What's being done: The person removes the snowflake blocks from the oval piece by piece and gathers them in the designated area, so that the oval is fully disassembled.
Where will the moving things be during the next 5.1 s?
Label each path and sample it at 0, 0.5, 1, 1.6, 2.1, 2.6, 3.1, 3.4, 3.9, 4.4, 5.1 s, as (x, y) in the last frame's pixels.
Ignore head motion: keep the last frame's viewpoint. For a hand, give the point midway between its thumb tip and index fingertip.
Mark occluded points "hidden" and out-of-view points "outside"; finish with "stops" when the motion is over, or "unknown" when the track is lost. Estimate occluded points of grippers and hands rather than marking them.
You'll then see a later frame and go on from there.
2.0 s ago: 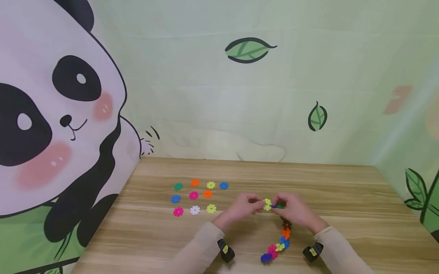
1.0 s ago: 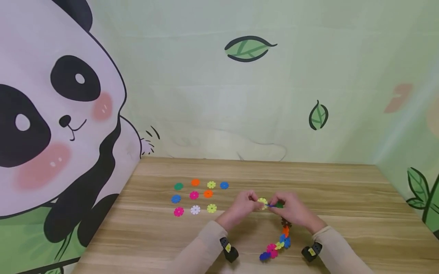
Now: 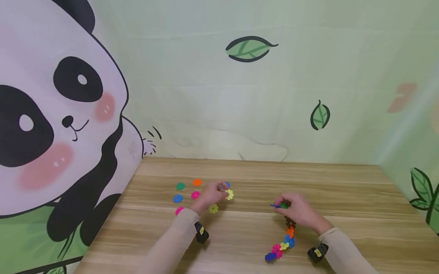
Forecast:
dark blue snowflake block: (275, 205) (275, 206) (274, 205) (272, 205) (268, 205) (265, 204) (263, 202) (263, 201) (259, 202) (241, 202) (230, 209)
light green snowflake block: (283, 205) (284, 206) (283, 206) (282, 206) (280, 206) (271, 206) (270, 203) (269, 202) (271, 202) stops
brown snowflake block: (291, 223) (291, 223) (290, 223) (288, 222) (286, 221) (283, 220) (280, 217) (281, 216) (282, 216) stops
orange snowflake block: (291, 232) (291, 232) (290, 232) (289, 231) (286, 231) (283, 228) (282, 223) (283, 222) (285, 221) stops
light blue snowflake block: (290, 241) (290, 241) (290, 241) (288, 240) (285, 240) (283, 238) (283, 231) (285, 232) (286, 231) stops
left hand: (226, 188) (222, 189) (220, 189) (241, 193) (262, 201) (262, 202) (260, 200) (259, 199) (255, 199) (239, 195) (229, 202)

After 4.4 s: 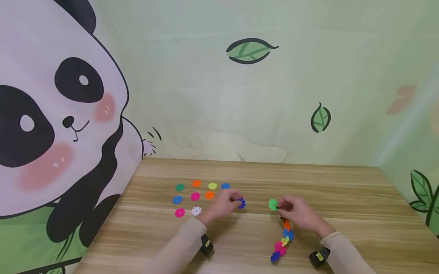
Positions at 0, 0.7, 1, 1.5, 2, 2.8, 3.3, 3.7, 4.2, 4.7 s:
dark blue snowflake block: (241, 203) (230, 210) (230, 210) (228, 210) stops
light green snowflake block: (273, 205) (273, 205) (273, 204) (274, 203) (272, 203) (267, 205) (264, 204) stops
brown snowflake block: hidden hidden hidden hidden (279, 207) (274, 209) (271, 208) stops
light blue snowflake block: (288, 234) (288, 235) (289, 233) (288, 232) (287, 232) (288, 229) (286, 229) stops
left hand: (239, 196) (229, 204) (229, 204) (227, 204) (234, 198) (261, 201) (259, 200) stops

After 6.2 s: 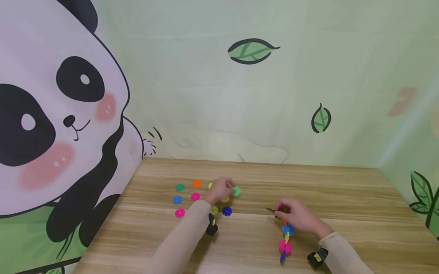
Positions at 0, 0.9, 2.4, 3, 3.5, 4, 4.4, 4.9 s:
brown snowflake block: (271, 209) (272, 210) (265, 209) (260, 209) (257, 208) (224, 210) (208, 218) (198, 222)
orange snowflake block: (285, 221) (285, 222) hidden (274, 213) stops
light blue snowflake block: (288, 229) (289, 229) (284, 229) (280, 225) stops
left hand: (232, 186) (232, 185) (260, 206) (259, 206) (255, 206) (223, 204) (208, 212) (199, 216)

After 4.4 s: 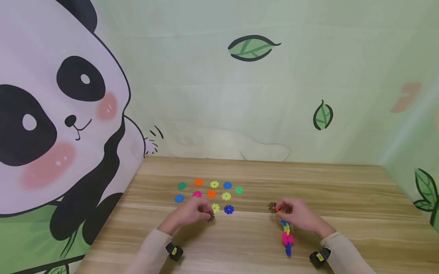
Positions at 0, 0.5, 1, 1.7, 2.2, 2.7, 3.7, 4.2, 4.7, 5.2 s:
brown snowflake block: (209, 216) (199, 220) (193, 220) (189, 220) stops
brown snowflake block: (272, 207) (272, 207) (274, 206) (273, 205) (270, 206) (267, 207) (266, 207) (264, 206) (254, 206) (224, 206)
light blue snowflake block: (284, 223) (284, 222) (285, 221) (285, 221) (282, 222) (280, 221) (280, 212) stops
left hand: (210, 210) (201, 214) (195, 213) (204, 208) (234, 205) (255, 200) (261, 203) (258, 201) (250, 200) (225, 198)

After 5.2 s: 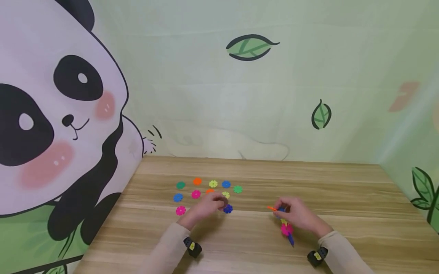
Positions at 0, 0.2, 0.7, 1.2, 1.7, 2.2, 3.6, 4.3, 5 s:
brown snowflake block: (223, 205) (216, 207) (210, 217) (208, 221) (208, 221) hidden (208, 222) stops
orange snowflake block: (272, 209) (273, 208) (274, 208) (274, 206) (273, 207) (271, 210) (264, 209) (261, 204) (240, 198)
light blue snowflake block: (281, 210) (282, 210) (283, 210) (284, 208) (282, 208) (280, 210) (270, 210) (270, 207) (272, 206)
left hand: (223, 198) (218, 201) (210, 210) (209, 214) (209, 212) (234, 207) (257, 206) (258, 203) (236, 195)

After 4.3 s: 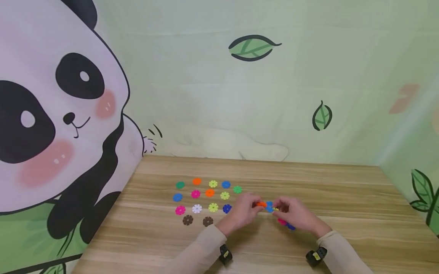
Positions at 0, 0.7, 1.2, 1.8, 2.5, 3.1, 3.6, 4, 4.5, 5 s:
chain of multicolored snowflake blocks: (281, 221) (284, 220) (285, 220) (285, 220) (284, 221) (280, 214) (281, 212) stops
orange snowflake block: (261, 204) (240, 199) (228, 218) (224, 224) stops
light blue snowflake block: (270, 207) (272, 207) (272, 207) (272, 207) (271, 208) (269, 209) (267, 211) (266, 211) (261, 209) (247, 205)
left hand: (258, 203) (236, 196) (227, 210) (223, 218) (227, 214) (255, 204) (260, 206) (259, 205) (255, 204) (245, 197)

